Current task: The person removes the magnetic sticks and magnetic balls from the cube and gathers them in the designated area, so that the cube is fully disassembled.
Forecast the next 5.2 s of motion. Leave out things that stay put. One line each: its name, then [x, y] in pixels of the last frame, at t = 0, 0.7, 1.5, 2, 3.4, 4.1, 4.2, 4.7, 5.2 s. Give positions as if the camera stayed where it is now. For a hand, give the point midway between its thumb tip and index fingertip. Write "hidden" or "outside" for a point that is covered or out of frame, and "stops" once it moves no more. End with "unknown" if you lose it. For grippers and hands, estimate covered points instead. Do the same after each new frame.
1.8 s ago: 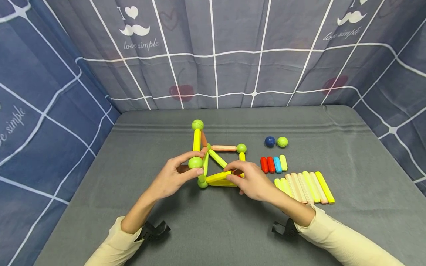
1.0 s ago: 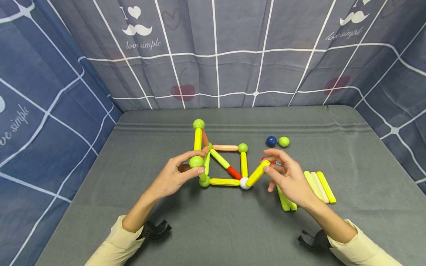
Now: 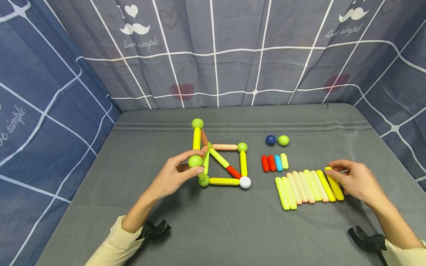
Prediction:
magnetic stick-and-ball cube frame: [219, 160] [219, 160] [219, 160] [218, 159] [212, 163] [216, 169] stops
green magnetic ball: [195, 162] [195, 162] [195, 162] [195, 162] [214, 173] [243, 173] [243, 172] stops
long light-green magnetic stick: [201, 176] [201, 176] [201, 176] [201, 176] [216, 184] [239, 181] stops
long yellow magnetic stick: [196, 140] [197, 140] [197, 140] [196, 140] [197, 157] [216, 167] stops
green magnetic ball: [198, 124] [198, 124] [198, 124] [198, 124] [179, 144] [191, 161] [190, 163] [188, 168] [188, 170]
left hand: [201, 164] [201, 163] [201, 163] [201, 163] [181, 146] [189, 163] [189, 165] [191, 171] [190, 172]
right hand: [328, 169] [328, 171] [252, 187] [242, 184] [245, 165] [234, 149] [234, 149] [242, 160] [233, 173]

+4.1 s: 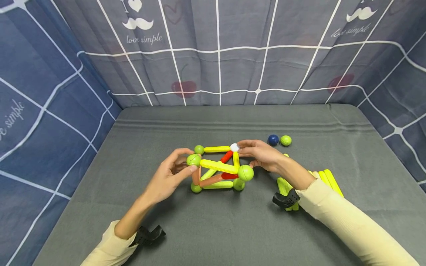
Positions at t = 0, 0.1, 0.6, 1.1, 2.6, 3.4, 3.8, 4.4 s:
green magnetic ball: [246, 173] [246, 172] [245, 170] [246, 170] [250, 165] [290, 150] [307, 148] [303, 155]
short red magnetic stick: [230, 176] [230, 176] [230, 177] [230, 177] [234, 175] [271, 154] [293, 149] [294, 155]
long light-green magnetic stick: [241, 181] [241, 181] [241, 179] [242, 179] [244, 177] [244, 170] stops
green magnetic ball: [194, 160] [193, 162] [191, 167] stops
left hand: [192, 162] [192, 165] [193, 170] stops
right hand: [237, 149] [236, 149] [246, 160] [236, 173] [243, 163] [287, 144] [303, 142] [299, 152]

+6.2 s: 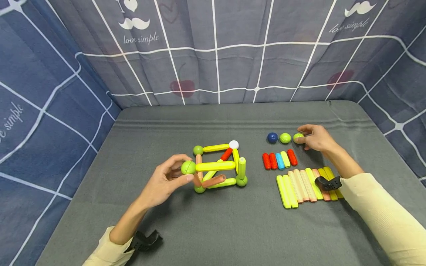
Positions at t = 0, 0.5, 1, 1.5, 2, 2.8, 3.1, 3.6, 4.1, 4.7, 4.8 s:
long light-green magnetic stick: [242, 168] [242, 168] [242, 168] [242, 168] [251, 161] [341, 172] [340, 177] [341, 181] [342, 182] [346, 185] [346, 185]
right hand: [297, 135] [299, 133] [251, 164] [237, 177] [246, 173] [335, 164] [337, 170] [338, 173] [339, 175] [320, 163] [307, 164]

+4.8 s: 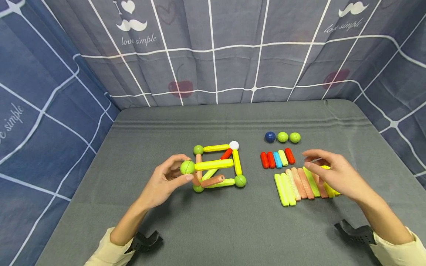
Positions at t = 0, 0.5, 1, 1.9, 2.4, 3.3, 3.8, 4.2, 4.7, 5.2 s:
long yellow magnetic stick: [214, 165] [214, 164] [214, 167] [254, 156] [275, 157] [330, 165] [346, 176] stops
right hand: [303, 162] [231, 167] [213, 172] [250, 156] [272, 158] [326, 161] [343, 171] [342, 172] [333, 166] [244, 170]

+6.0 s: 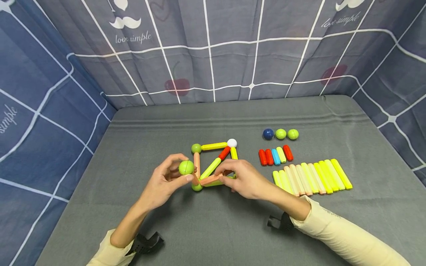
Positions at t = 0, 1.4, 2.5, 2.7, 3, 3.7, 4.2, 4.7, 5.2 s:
magnetic stick-and-ball cube frame: [216, 165] [216, 165] [216, 164] [216, 164] [216, 164] [217, 164] [217, 165] [215, 164] [216, 149]
long peach magnetic stick: [211, 179] [316, 165] [351, 170] [351, 171] stops
left hand: [188, 171] [186, 173] [185, 172] [186, 172] [186, 172] [188, 171] [192, 175] [194, 177] [196, 178]
right hand: [215, 181] [326, 152] [347, 148] [346, 151] [342, 155] [342, 155] [282, 155] [213, 167] [184, 170]

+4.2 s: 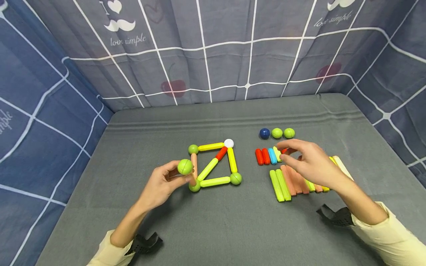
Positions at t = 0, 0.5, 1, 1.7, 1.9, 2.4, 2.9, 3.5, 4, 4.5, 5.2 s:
magnetic stick-and-ball cube frame: [213, 165] [212, 164] [212, 149] [211, 165] [213, 164] [212, 164] [213, 164] [213, 164] [213, 164] [213, 164] [210, 165]
green magnetic ball: [185, 167] [187, 166] [187, 168] [211, 155] [226, 147] [284, 129] [302, 129] [300, 132] stops
left hand: [188, 175] [190, 178] [192, 178] [191, 180] [191, 180] [191, 181] [192, 180] [192, 179] [193, 179] [195, 176] [197, 179]
right hand: [277, 154] [209, 166] [180, 170] [206, 156] [223, 148] [282, 126] [301, 126] [300, 128] [297, 123] [255, 135] [187, 174]

